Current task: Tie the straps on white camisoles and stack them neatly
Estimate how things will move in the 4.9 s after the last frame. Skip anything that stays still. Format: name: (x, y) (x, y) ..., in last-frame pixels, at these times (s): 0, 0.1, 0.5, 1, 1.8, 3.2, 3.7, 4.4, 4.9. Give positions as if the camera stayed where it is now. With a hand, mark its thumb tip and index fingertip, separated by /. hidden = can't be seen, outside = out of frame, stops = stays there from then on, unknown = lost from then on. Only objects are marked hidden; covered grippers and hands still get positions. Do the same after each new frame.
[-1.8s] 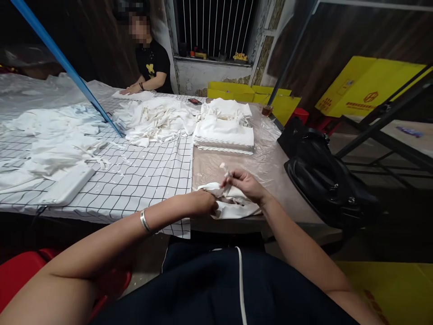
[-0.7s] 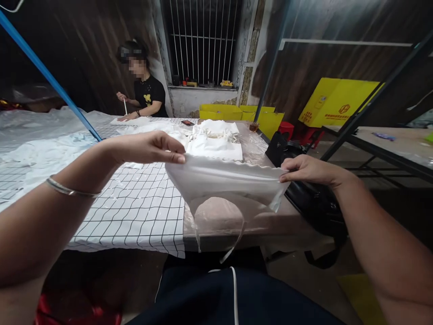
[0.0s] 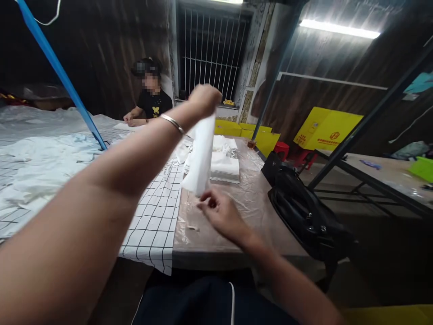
white camisole: (201, 153) (203, 181) (221, 214) (219, 217) (220, 215) (219, 222) (217, 225) stops
left hand: (212, 105)/(216, 109) (236, 141)/(241, 148) (227, 244)/(234, 235) (189, 239)/(194, 237) (222, 258)/(221, 231) (207, 196)/(204, 199) (207, 214)/(207, 212) (210, 214)/(208, 217) (209, 213)/(208, 217)
right hand: (197, 204)/(199, 201) (183, 230)/(182, 212) (227, 262)/(226, 271) (255, 225)/(260, 231) (180, 193)/(183, 196) (222, 179)/(222, 178) (210, 199)/(214, 196) (209, 208)/(212, 204) (209, 210)/(212, 206)

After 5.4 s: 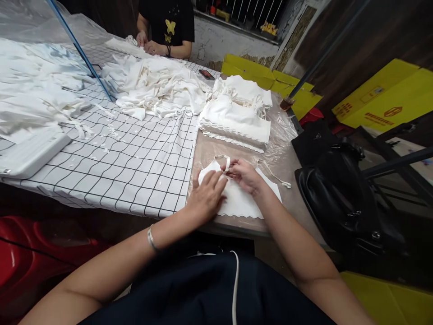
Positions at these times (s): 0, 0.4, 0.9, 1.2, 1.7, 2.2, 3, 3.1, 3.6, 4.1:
white camisole: (235, 199) (233, 196) (235, 194) (233, 199) (231, 200) (231, 198) (250, 203) (252, 206) (248, 205) (240, 203)
left hand: (224, 195)/(226, 179) (226, 228)/(229, 203) (225, 229)/(228, 203) (217, 235)/(223, 208) (265, 168)/(256, 163) (268, 140)/(267, 145) (309, 176)/(326, 172) (307, 177)/(331, 183) (301, 172)/(320, 173) (262, 173)/(268, 165)
right hand: (228, 169)/(230, 162) (218, 144)/(218, 136) (224, 137)/(229, 138) (267, 201)/(270, 205) (244, 211)/(242, 199) (241, 214)/(240, 199) (318, 187)/(300, 183) (318, 188)/(298, 183) (311, 187)/(293, 185) (297, 185)/(290, 186)

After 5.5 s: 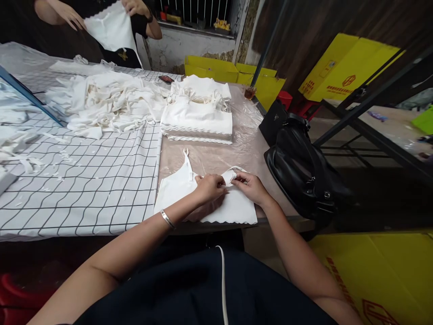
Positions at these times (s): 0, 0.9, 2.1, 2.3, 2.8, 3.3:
left hand: (226, 190)/(223, 188) (225, 189)/(223, 189) (217, 219)/(217, 198) (162, 198)/(152, 200) (163, 197)/(156, 200) (153, 178)/(144, 176)
right hand: (231, 181)/(230, 182) (230, 185)/(229, 187) (233, 147)/(239, 147) (247, 179)/(262, 183) (248, 196)/(255, 195) (262, 174)/(263, 166)

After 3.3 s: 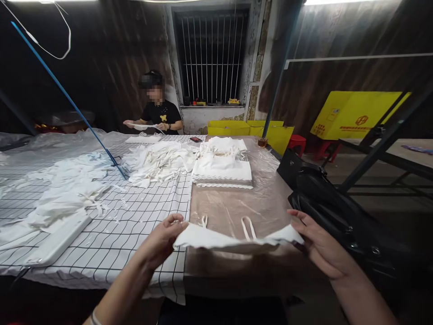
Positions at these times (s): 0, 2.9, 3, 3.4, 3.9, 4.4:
white camisole: (235, 242) (222, 166) stops
white camisole: hidden (182, 159) (181, 162) (201, 202) (238, 207) (237, 227)
left hand: (190, 223)/(182, 220) (181, 156)/(179, 157) (182, 152)/(177, 154) (208, 183)/(201, 185) (231, 209)/(230, 204) (186, 195)/(213, 195)

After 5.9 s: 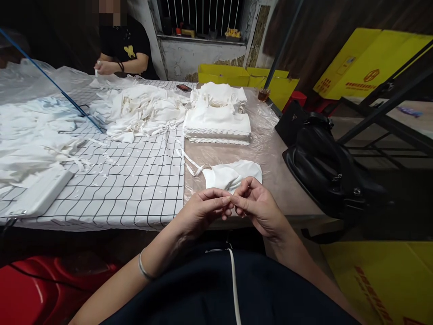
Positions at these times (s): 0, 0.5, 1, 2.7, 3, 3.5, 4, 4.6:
left hand: (234, 200)/(231, 202) (238, 230)/(234, 227) (240, 238)/(235, 237) outside (147, 246)/(157, 232) (165, 245)/(182, 236) (215, 186)/(208, 185) (211, 185)/(205, 188)
right hand: (231, 199)/(243, 192) (233, 230)/(241, 210) (235, 238)/(241, 216) (155, 245)/(185, 214) (150, 256)/(179, 222) (167, 249)/(177, 229) (235, 172)/(241, 171) (278, 191)/(276, 193)

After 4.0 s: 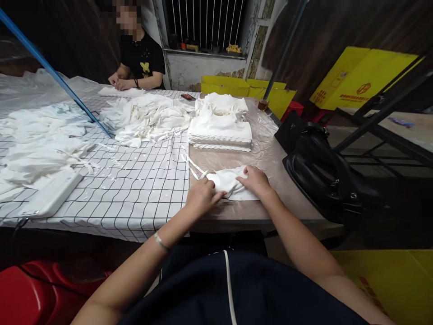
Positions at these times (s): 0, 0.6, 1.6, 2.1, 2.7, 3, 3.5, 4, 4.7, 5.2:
white camisole: (229, 182) (241, 186) (289, 147) (264, 125) (232, 186) (234, 192) (245, 196) (237, 199) (230, 198) (230, 199)
left hand: (219, 190)/(212, 189) (215, 189)/(209, 192) (255, 165)/(249, 165) (215, 106)/(205, 105) (203, 203)/(201, 209) (206, 201)/(202, 196) (210, 206)/(208, 200) (215, 188)/(210, 187) (214, 217)/(213, 203) (228, 220)/(227, 198)
right hand: (238, 177)/(243, 176) (280, 195)/(277, 197) (324, 105)/(331, 102) (337, 100)/(342, 98) (280, 188)/(275, 191) (272, 201)/(272, 201) (298, 214)/(300, 215) (252, 192)/(257, 191) (255, 208)/(253, 192) (204, 162)/(206, 165)

